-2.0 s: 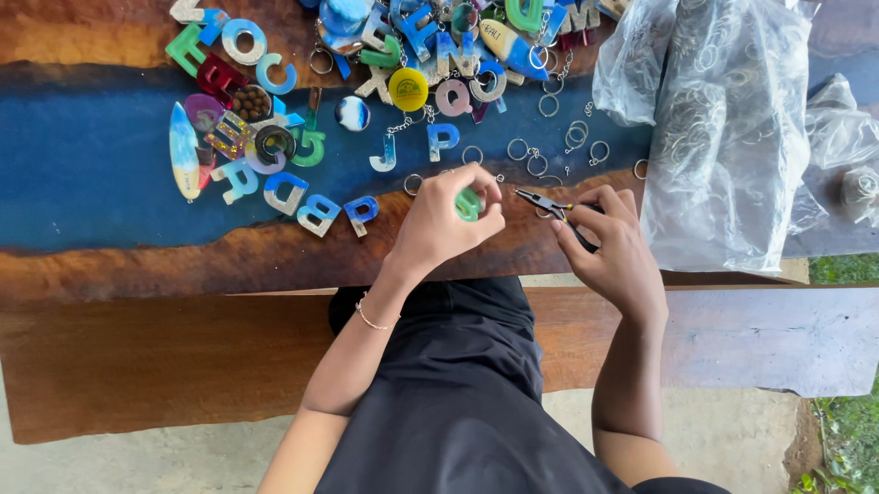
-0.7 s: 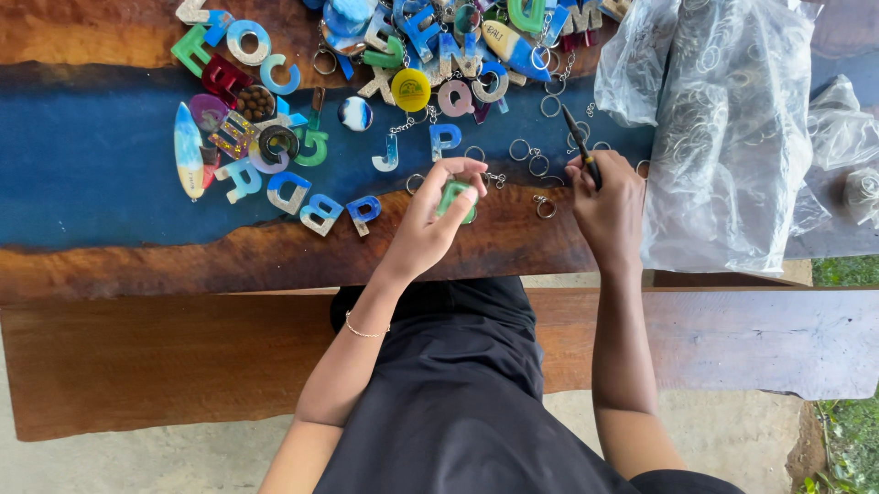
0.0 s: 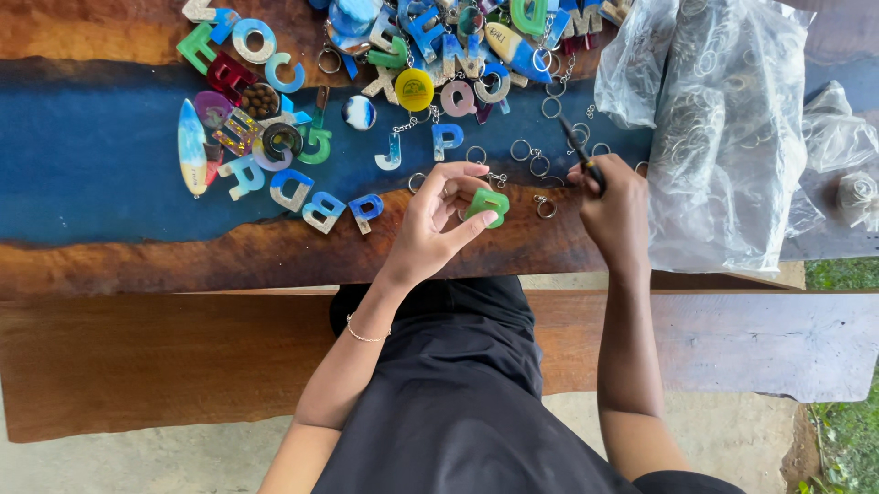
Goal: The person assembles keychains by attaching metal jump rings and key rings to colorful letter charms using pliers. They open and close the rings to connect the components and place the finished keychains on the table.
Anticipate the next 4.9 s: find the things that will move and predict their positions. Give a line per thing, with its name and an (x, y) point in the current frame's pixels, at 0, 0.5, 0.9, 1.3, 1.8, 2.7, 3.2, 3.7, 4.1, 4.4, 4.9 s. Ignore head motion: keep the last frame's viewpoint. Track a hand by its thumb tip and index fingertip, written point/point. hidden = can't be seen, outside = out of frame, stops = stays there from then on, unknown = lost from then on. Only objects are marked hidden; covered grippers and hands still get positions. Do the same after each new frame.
green letter B charm: (488, 207) (488, 209) (493, 221) (488, 236) (457, 219) (443, 219) (456, 212) (459, 216) (466, 211) (458, 215) (461, 219)
needle-nose pliers: (581, 155) (579, 157) (615, 162) (589, 186) (549, 195) (539, 218) (534, 225) (530, 221) (529, 222) (527, 223) (537, 225)
tiny metal screw eye pin: hidden hidden hidden (525, 218) (501, 208) (489, 206) stops
left hand: (494, 218)/(483, 168) (496, 218)/(489, 174) (509, 230)/(517, 205) (502, 229)/(518, 218) (491, 207)/(498, 204) (482, 207)/(487, 207) (454, 212)/(480, 194) (460, 207)/(482, 194) (461, 203)/(484, 198) (462, 208)/(479, 199) (473, 216)/(485, 210)
right hand: (581, 174)/(575, 183) (573, 181)/(580, 186) (562, 191)/(601, 215) (529, 215)/(564, 238) (558, 212)/(556, 240) (538, 226)/(565, 249) (535, 233)/(558, 254) (536, 231)/(561, 255) (534, 229)/(556, 258) (531, 233)/(556, 255) (539, 229)/(562, 258)

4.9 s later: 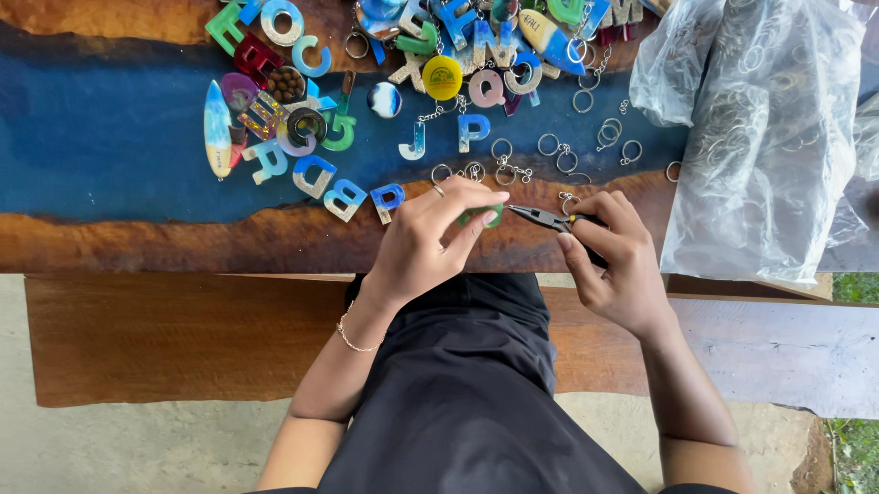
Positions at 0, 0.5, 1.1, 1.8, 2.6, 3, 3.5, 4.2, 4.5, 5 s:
green letter B charm: (483, 215) (482, 215) (484, 208) (430, 233) (444, 236) (409, 214) (411, 214) (461, 216) (463, 219) (473, 221)
needle-nose pliers: (560, 224) (560, 225) (561, 218) (534, 201) (529, 212) (519, 207) stops
tiny metal screw eye pin: (507, 206) (509, 206) (513, 201) (458, 226) (458, 226) (458, 226) (454, 231) (488, 214) (490, 216) (497, 217)
left hand: (495, 212)/(509, 207) (499, 212)/(509, 201) (500, 205)/(508, 193) (450, 227)/(450, 219) (455, 227)/(447, 232) (401, 194)/(437, 190) (407, 200)/(439, 183) (472, 215)/(477, 196) (479, 220)/(479, 201) (482, 222)/(485, 220)
right hand: (563, 229)/(585, 260) (564, 231)/(587, 261) (562, 231)/(581, 260) (532, 214)/(549, 226) (515, 222)/(536, 231) (461, 228)/(470, 229) (465, 234)/(466, 227) (494, 213)/(496, 208) (498, 213)/(499, 211) (499, 219)/(499, 212)

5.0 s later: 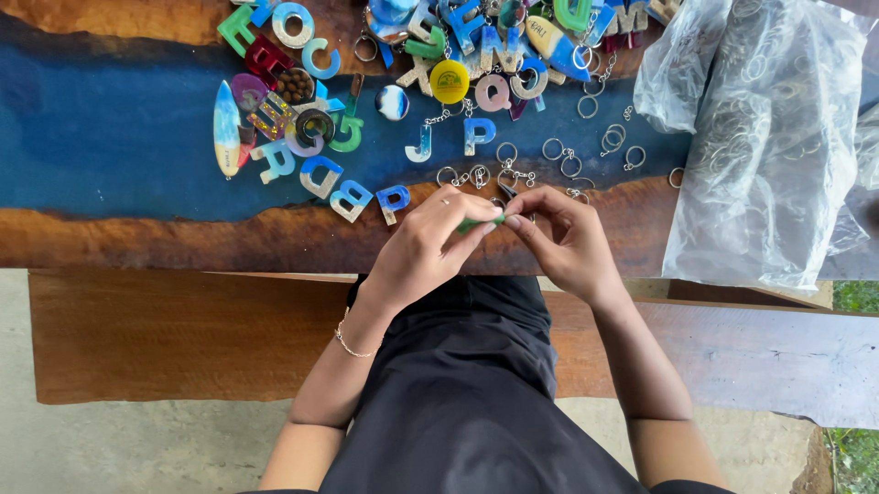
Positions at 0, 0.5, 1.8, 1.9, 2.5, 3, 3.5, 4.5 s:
green letter B charm: (481, 221) (480, 223) (487, 215) (497, 221) (476, 234) (480, 228) (486, 230) (484, 240)
tiny metal screw eye pin: (504, 218) (506, 219) hidden hidden hidden hidden hidden (511, 236)
left hand: (490, 222)/(493, 220) (495, 223)/(500, 213) (486, 234)/(501, 240) (489, 221)/(512, 209) (491, 239)/(490, 235) (488, 237)/(486, 227) (496, 233)/(485, 252) (501, 250)/(510, 224)
right hand: (506, 220)/(506, 213) (513, 218)/(536, 216) (502, 226)/(552, 218) (501, 228)/(551, 220) (493, 229)/(548, 238) (503, 230)/(557, 240) (509, 241)/(551, 222) (510, 237)/(544, 249)

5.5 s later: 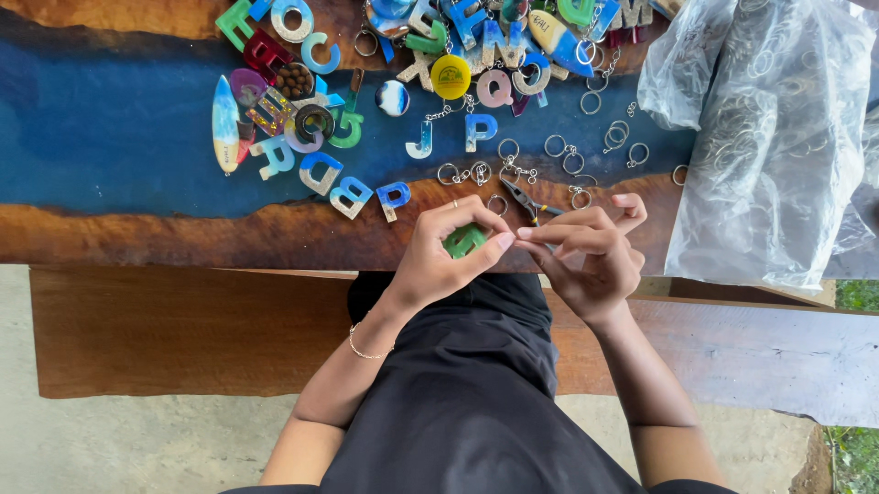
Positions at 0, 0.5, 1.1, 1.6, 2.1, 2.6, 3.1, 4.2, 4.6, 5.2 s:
green letter B charm: (464, 240) (459, 237) (465, 214) (493, 218) (495, 219) (492, 219) (494, 215) (497, 233) (497, 232) (477, 221)
tiny metal screw eye pin: (516, 239) (511, 237) (509, 233) (517, 217) (525, 215) (519, 217) hidden hidden hidden (501, 212)
left hand: (510, 238)/(511, 232) (505, 233)/(510, 230) (467, 223)/(492, 214) (497, 221)/(504, 188) (499, 218)/(503, 195) (503, 224)/(504, 201) (493, 220)/(505, 230) (499, 229)/(499, 243) (499, 238)/(501, 239) (489, 220)/(489, 211)
right hand: (515, 234)/(556, 253) (511, 232)/(517, 236) (511, 236)/(516, 238) (516, 220)/(520, 222) (528, 216)/(531, 218) (520, 219)/(522, 219) (517, 223)/(519, 225) (520, 223)/(517, 228) (518, 222)/(518, 224) (511, 211)/(507, 211)

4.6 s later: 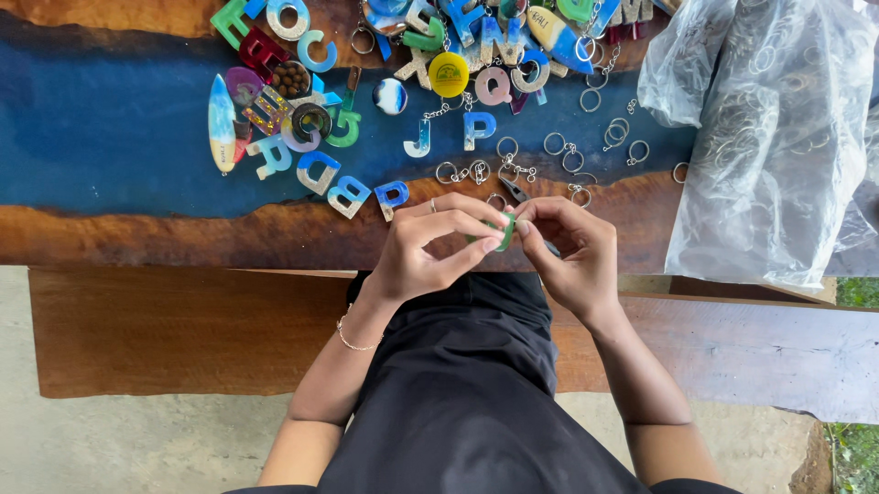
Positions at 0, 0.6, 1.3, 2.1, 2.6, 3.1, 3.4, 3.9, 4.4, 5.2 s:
green letter B charm: (497, 232) (477, 220) (445, 199) stops
blue and white letter D charm: (317, 172) (317, 172) (317, 172) (317, 173) (407, 213) (465, 235) (466, 248) (470, 259) (470, 246) (385, 158)
tiny metal screw eye pin: hidden (501, 211) (519, 208) (511, 211) (500, 222) (501, 246) (501, 259) (504, 269) (508, 251) (512, 227)
left hand: (500, 238)/(502, 239) (489, 219)/(489, 210) (323, 194)/(318, 184) (331, 187)/(299, 164) (413, 214)/(398, 184) (475, 243)/(471, 214) (488, 257)/(480, 231) (492, 263)/(485, 248) (494, 250)/(488, 238) (390, 170)/(373, 152)
right hand: (519, 222)/(518, 224) (512, 211)/(507, 211) (531, 205)/(527, 208) (517, 208)/(516, 211) (506, 218)/(504, 221) (502, 246)/(510, 247) (500, 259)/(506, 256) (507, 269)/(513, 266) (501, 253)/(500, 249) (525, 219)/(524, 221)

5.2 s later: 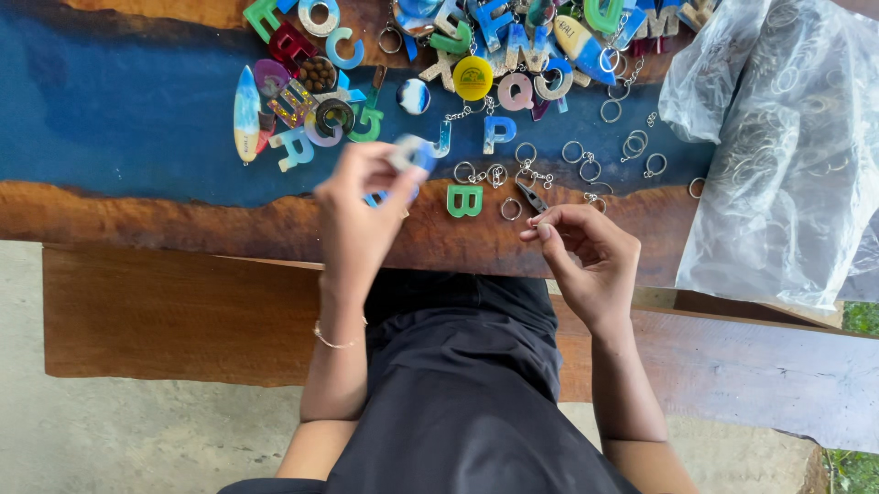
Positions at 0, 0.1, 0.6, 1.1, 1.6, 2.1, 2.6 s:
blue and white letter D charm: (413, 155) (368, 145) (372, 162) stops
dark blue letter P charm: (401, 194) (401, 194) (400, 192) (436, 202) (500, 249) (504, 264) (511, 252)
tiny metal screw eye pin: (529, 232) (530, 230) (528, 228) (524, 234) (531, 261) (523, 271) (525, 252)
left hand: (411, 168)/(396, 149) (369, 155)/(354, 142) (411, 204)/(390, 174) (449, 211)/(446, 199) (502, 250)/(495, 248) (516, 265)/(513, 258) (514, 250)/(519, 249)
right hand: (542, 225)/(541, 227) (543, 224)/(540, 226) (538, 223)/(538, 225) (534, 230)/(532, 232) (532, 259)/(539, 260) (525, 264)/(528, 269) (527, 245)/(531, 254)

